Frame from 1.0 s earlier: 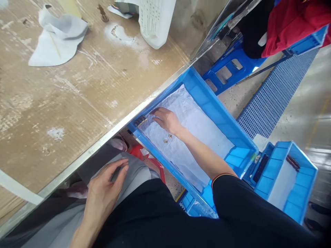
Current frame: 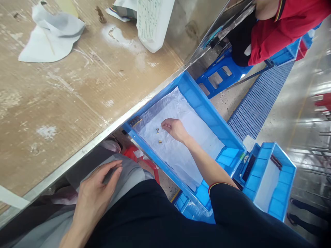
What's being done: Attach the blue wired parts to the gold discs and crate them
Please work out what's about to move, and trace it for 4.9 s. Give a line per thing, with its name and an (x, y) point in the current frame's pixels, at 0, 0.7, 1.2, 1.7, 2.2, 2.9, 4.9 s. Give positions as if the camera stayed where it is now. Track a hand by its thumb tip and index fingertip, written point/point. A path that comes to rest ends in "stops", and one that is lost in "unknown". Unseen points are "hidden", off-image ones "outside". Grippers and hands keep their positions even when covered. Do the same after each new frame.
blue part mounted on gold disc: (160, 142) (160, 142) (160, 142) (161, 142) (151, 118) (148, 115) hidden
blue part mounted on gold disc: (157, 130) (144, 117) (145, 118) hidden hidden hidden hidden
right hand: (164, 127)/(161, 128) (145, 117)/(143, 120) (146, 118)/(140, 119) (166, 145)/(160, 143) (153, 121)/(150, 121) (151, 117)/(145, 117) outside

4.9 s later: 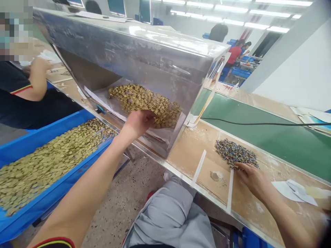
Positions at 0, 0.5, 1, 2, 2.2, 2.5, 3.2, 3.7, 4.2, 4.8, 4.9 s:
small gold disc: hidden hidden (194, 181) (211, 175) (212, 175) (222, 187) (232, 198) (219, 191) (221, 205) (215, 194) (212, 189)
small blue and gold part: hidden hidden (252, 173) (247, 172) (248, 173) (246, 180) (235, 198) (228, 193) (226, 203) (227, 173) (226, 173)
right hand: (239, 169)/(234, 166) (239, 166)/(234, 166) (255, 172)/(253, 170) (252, 176)/(250, 171) (251, 176)/(250, 172) (250, 182)/(246, 178) (236, 201)/(235, 197) (231, 193)/(229, 190) (227, 204)/(225, 202) (231, 175)/(230, 172) (231, 175)/(228, 172)

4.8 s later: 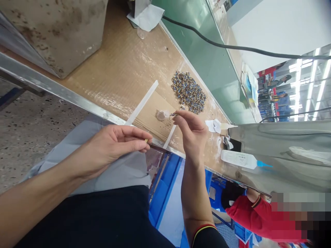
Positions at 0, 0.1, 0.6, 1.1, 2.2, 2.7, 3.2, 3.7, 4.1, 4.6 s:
small gold disc: (149, 141) (146, 135) (144, 127) (144, 128) (143, 128) (143, 127) (146, 128) (156, 131) (159, 132) (159, 133)
small blue and gold part: (172, 115) (171, 115) (170, 113) (169, 114) (172, 115) (173, 116) (181, 118) (165, 133) stops
left hand: (151, 143)/(150, 139) (149, 135)/(148, 132) (149, 128)/(147, 125) (148, 128)/(146, 125) (148, 128)/(146, 126) (148, 129)/(146, 123) (149, 127)/(148, 123) (157, 132)/(157, 126) (163, 135)/(160, 128) (164, 135)/(159, 127)
right hand: (177, 116)/(177, 113) (176, 116)/(174, 113) (176, 114)/(173, 111) (175, 115)/(171, 111) (179, 116)/(176, 114) (179, 117)/(176, 115) (186, 119)/(184, 117) (172, 133)/(170, 127) stops

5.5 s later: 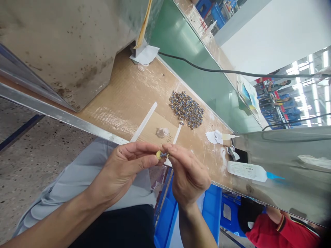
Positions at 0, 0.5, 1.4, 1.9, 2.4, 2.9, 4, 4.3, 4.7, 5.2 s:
small gold disc: (159, 155) (160, 154) (161, 154) (161, 151) (160, 145) (161, 145) (166, 150) (169, 152) stops
small blue and gold part: (164, 156) (165, 154) (166, 154) (163, 151) (161, 149) (161, 150) (167, 157) (169, 160) stops
left hand: (163, 157)/(160, 149) (165, 155)/(161, 147) (165, 157)/(162, 150) (165, 150)/(166, 147) (163, 148)/(164, 139) (161, 147)/(163, 137) (161, 150)/(168, 145) (161, 153)/(171, 148) (160, 156)/(167, 149) (164, 156)/(161, 149)

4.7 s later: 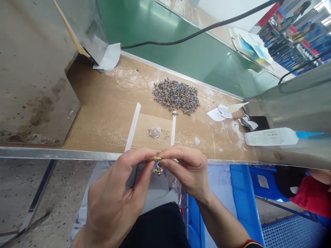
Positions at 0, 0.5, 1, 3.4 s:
small gold disc: (157, 158) (158, 157) (156, 154) (205, 162)
small blue and gold part: (158, 167) (158, 165) (152, 157) (204, 162)
left hand: (150, 163)/(152, 154) (155, 161)/(148, 155) (159, 158)/(146, 147) (187, 180)/(177, 172)
right hand: (158, 160)/(157, 162) (159, 158)/(157, 160) (159, 160)/(160, 160) (209, 154)/(208, 155)

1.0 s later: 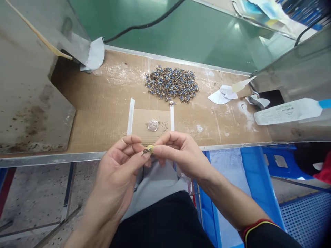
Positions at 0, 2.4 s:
small gold disc: (151, 148) (213, 149)
small blue and gold part: (146, 151) (212, 149)
left hand: (154, 151)/(141, 142) (190, 169)/(180, 162)
right hand: (150, 153)/(156, 153) (216, 140)/(215, 142)

